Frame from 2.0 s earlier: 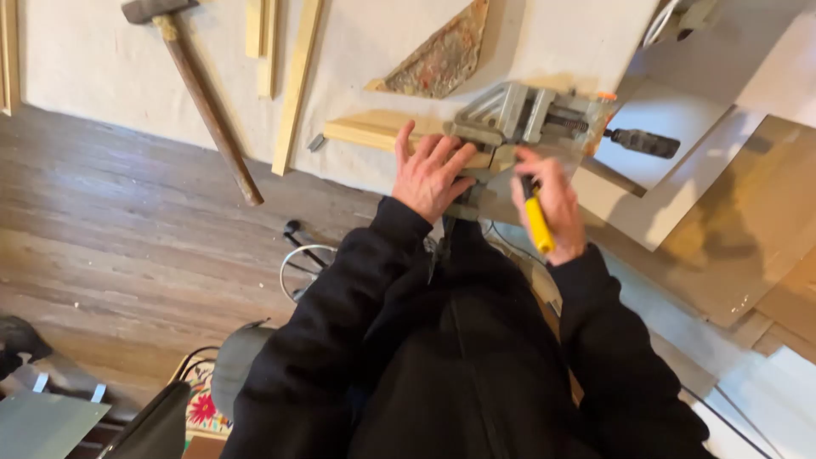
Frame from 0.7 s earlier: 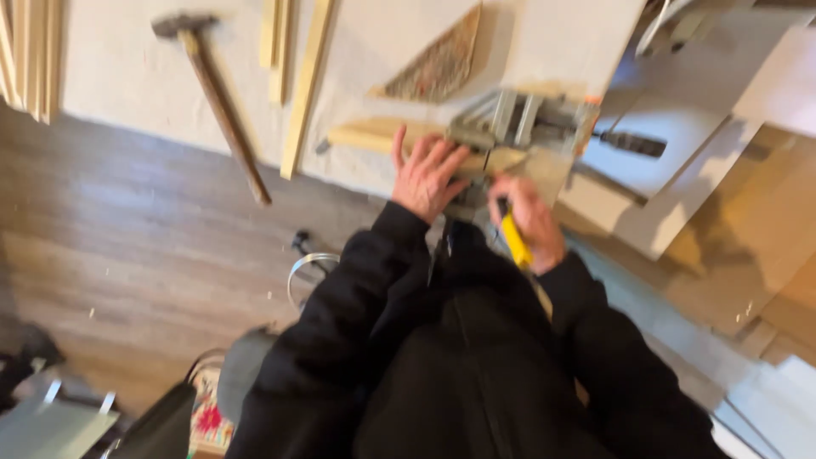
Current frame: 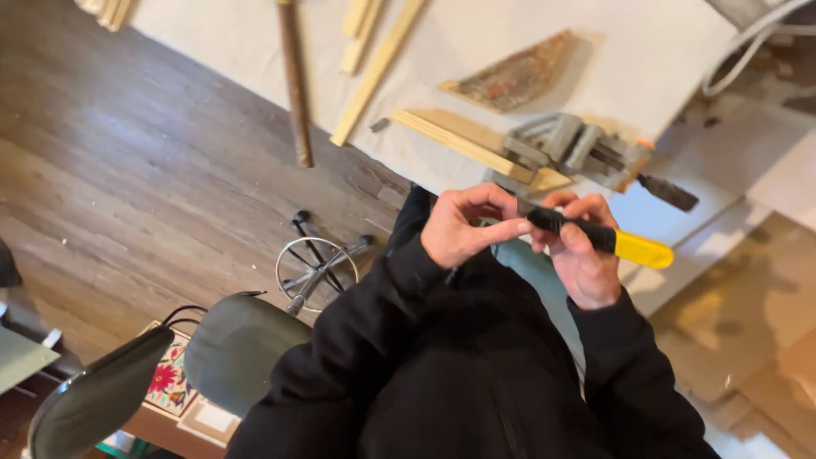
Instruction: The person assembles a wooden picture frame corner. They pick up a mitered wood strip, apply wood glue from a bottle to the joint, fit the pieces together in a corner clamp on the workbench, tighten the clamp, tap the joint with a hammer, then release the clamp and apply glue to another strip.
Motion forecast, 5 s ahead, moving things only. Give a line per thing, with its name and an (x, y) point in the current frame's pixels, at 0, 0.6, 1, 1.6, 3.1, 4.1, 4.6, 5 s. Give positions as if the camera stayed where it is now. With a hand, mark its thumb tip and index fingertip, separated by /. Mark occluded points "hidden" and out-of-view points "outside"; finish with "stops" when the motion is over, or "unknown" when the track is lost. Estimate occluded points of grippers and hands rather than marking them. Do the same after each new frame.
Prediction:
yellow and black utility knife: (595, 235) (369, 244) (192, 75) (208, 56) stops
long mitered wood strip: (362, 36) (362, 36) (362, 36) (362, 36) outside (376, 161) (372, 179) (358, 205)
short mitered wood strip: (356, 17) (356, 17) (356, 17) (356, 17) (510, 162) (426, 160) (422, 176) (427, 174)
left hand: (520, 230)/(517, 214) (334, 224)/(372, 214) (213, 86)/(185, 72) (307, 12)/outside (300, 2)/outside (340, 207)/(333, 164) (356, 216)/(320, 166) (380, 196)/(345, 153)
right hand: (567, 231)/(569, 215) (365, 247)/(332, 217) (381, 251)/(359, 227) (380, 238)/(365, 217) (527, 162)/(535, 149) (377, 127)/(388, 105) (376, 139)/(387, 112) (373, 145)/(382, 121)

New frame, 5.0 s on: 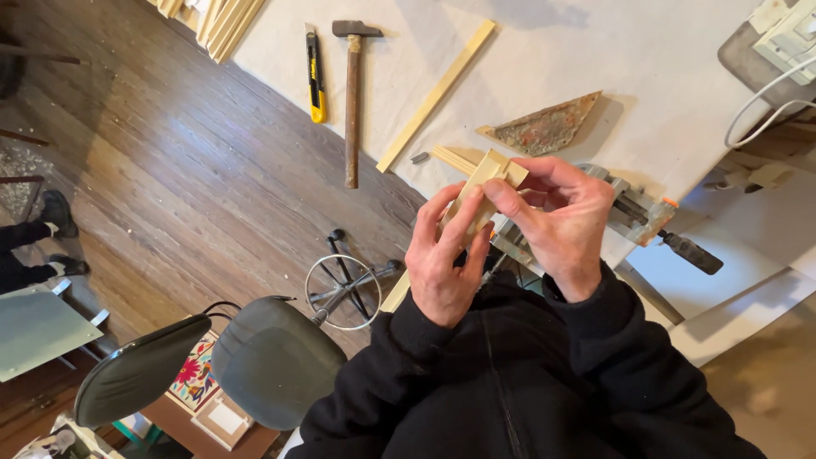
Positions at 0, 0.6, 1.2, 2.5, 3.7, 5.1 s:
long mitered wood strip: (441, 231) (436, 235) (426, 237) (313, 286) (331, 296) (339, 297)
short mitered wood strip: (487, 208) (484, 215) (479, 215) (372, 262) (392, 234) (427, 232)
white glue bottle with brown nozzle: hidden hidden hidden hidden (448, 77) (483, 97)
left hand: (488, 229)/(477, 187) (484, 232)/(471, 195) (473, 233)/(464, 197) (343, 264)/(321, 235) (371, 280)/(359, 249) (388, 292)/(378, 257)
right hand: (496, 183)/(505, 162) (489, 190)/(498, 166) (482, 192)/(492, 171) unknown

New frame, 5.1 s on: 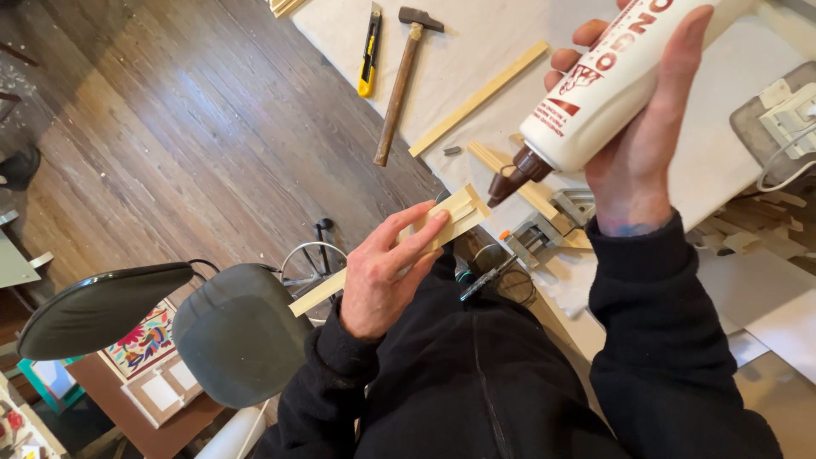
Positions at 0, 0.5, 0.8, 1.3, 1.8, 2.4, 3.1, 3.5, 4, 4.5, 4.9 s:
long mitered wood strip: (383, 251) (379, 248) (378, 250) (377, 252) (372, 251) (348, 231) (353, 216) (421, 263) (429, 284) (434, 289) (433, 290)
short mitered wood strip: (442, 233) (439, 230) (439, 231) (441, 236) (435, 232) (401, 211) (414, 203) (489, 269) (492, 293) (506, 302) (504, 302)
white glue bottle with brown nozzle: (618, 74) (606, 83) (604, 85) (594, 78) (569, 17) outside outside outside hidden hidden hidden
left hand: (435, 257)/(445, 215) (434, 251)/(443, 212) (434, 254)/(443, 214) (435, 256)/(445, 216) (427, 252)/(435, 213) (394, 238)/(398, 194) (403, 232)/(408, 186) (465, 293)/(491, 250) (472, 314)/(499, 273) (478, 321)/(508, 283) (476, 323)/(506, 283)
right hand: (707, 42)/(622, 16) (672, 60)/(602, 36) (657, 63)/(603, 33) (640, 61)/(585, 39) outside outside (509, 144)/(481, 134) (576, 251)/(547, 230) (594, 306)/(558, 292) (595, 290)/(563, 264) (589, 284)/(559, 253)

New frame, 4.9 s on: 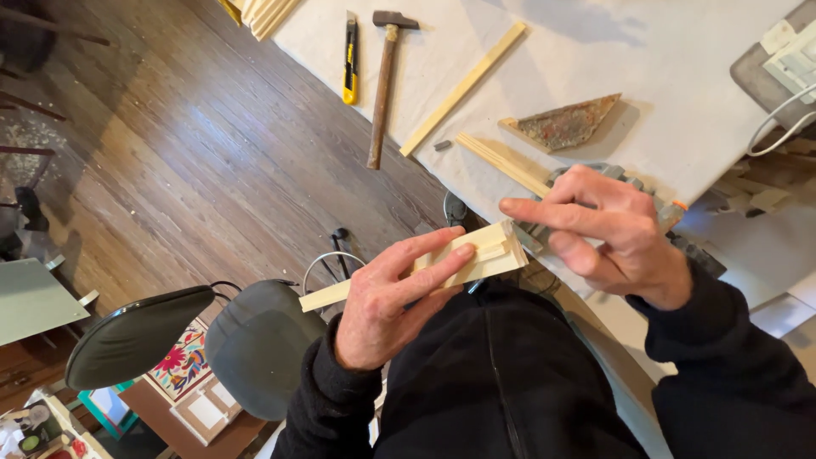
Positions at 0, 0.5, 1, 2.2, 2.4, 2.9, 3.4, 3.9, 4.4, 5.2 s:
long mitered wood strip: (403, 266) (400, 266) (396, 264) (396, 266) (395, 264) (395, 265) (394, 264) (401, 265) (410, 259) (429, 251)
left hand: (453, 294)/(469, 249) (449, 293)/(463, 248) (446, 289)/(460, 245) (449, 283)/(459, 241) (451, 283)/(460, 242) (451, 282)/(459, 241) (449, 281)/(459, 239) (453, 283)/(461, 241) (454, 284)/(464, 237) (459, 271)/(478, 228)
right hand: (554, 238)/(516, 211) (567, 250)/(523, 227) (581, 274)/(533, 251) (563, 297)/(509, 238) (577, 280)/(518, 219) (568, 277)/(520, 220) (556, 292)/(508, 233) (573, 278)/(529, 220) (592, 292)/(537, 235) (639, 318)/(608, 297)

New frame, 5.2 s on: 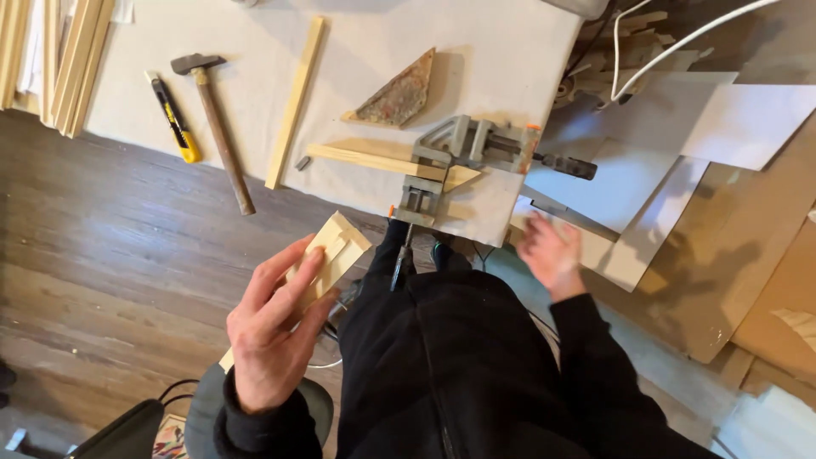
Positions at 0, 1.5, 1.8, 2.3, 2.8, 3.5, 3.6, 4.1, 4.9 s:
long mitered wood strip: (283, 293) (291, 332) (276, 336) (289, 311) (296, 309) (305, 267) (313, 256) (318, 216) (377, 208)
short mitered wood strip: (325, 279) (343, 303) (326, 300) (340, 275) (348, 279) (365, 243) (380, 235) (365, 218) (404, 233)
left hand: (333, 292)/(318, 247) (349, 313)/(335, 277) (335, 311)/(317, 275) (343, 295)/(328, 256) (350, 289)/(337, 251) (363, 259)/(357, 216) (370, 252)/(372, 209) (378, 223)/(398, 183) (440, 255)/(457, 233)
right hand: (570, 219)/(537, 213) (459, 274)/(449, 258) (449, 259)/(432, 220) (457, 241)/(470, 235) (477, 232)/(477, 237) (515, 209)/(509, 220) (532, 201)/(526, 215) (564, 220)/(570, 218) (499, 216)/(499, 164)

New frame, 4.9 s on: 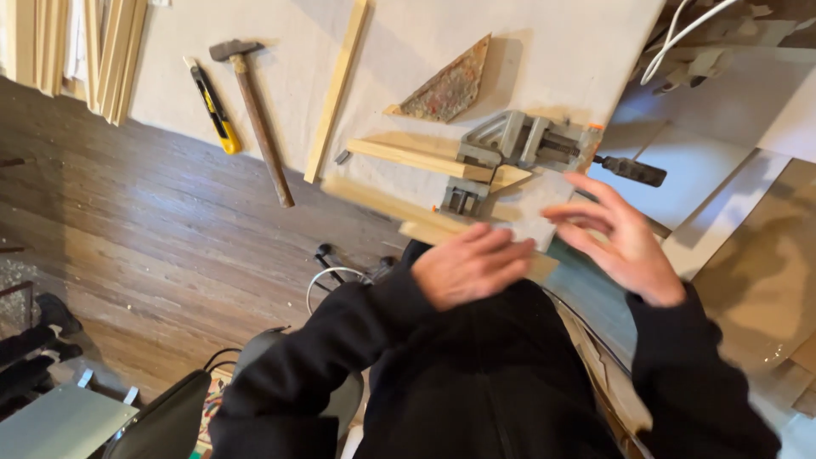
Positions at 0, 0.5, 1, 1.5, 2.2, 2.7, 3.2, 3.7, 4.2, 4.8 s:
long mitered wood strip: (433, 223) (505, 221) (560, 94) (561, 83) (557, 79) (558, 75) (554, 71) (558, 68) (579, 54) (578, 57)
short mitered wood strip: (462, 251) (515, 268) (440, 149) (444, 142) (444, 142) (444, 142) (444, 142) (444, 142) (451, 151) (455, 147)
rusty triangular plate: (449, 87) (449, 87) (449, 87) (449, 87) (516, 96) (518, 100) (516, 104) (521, 98) (509, 129) (507, 122)
left hand: (496, 273)/(516, 252) (513, 306)/(544, 295) (473, 161)/(495, 138) (461, 104)/(467, 86) (485, 96)/(511, 60) (495, 105)/(517, 70) (492, 102)/(513, 74) (488, 107)/(498, 81) (408, 145)/(438, 128) (411, 153)/(432, 129)
right hand: (562, 236)/(563, 180) (503, 231)/(489, 178) (563, 52)/(598, 14) (567, 39)/(596, 13) (568, 38)/outside (572, 36)/(594, 5) (568, 39)/(592, 10) (572, 37)/(593, 12) (527, 157)/(500, 103) (528, 138)/(511, 92)

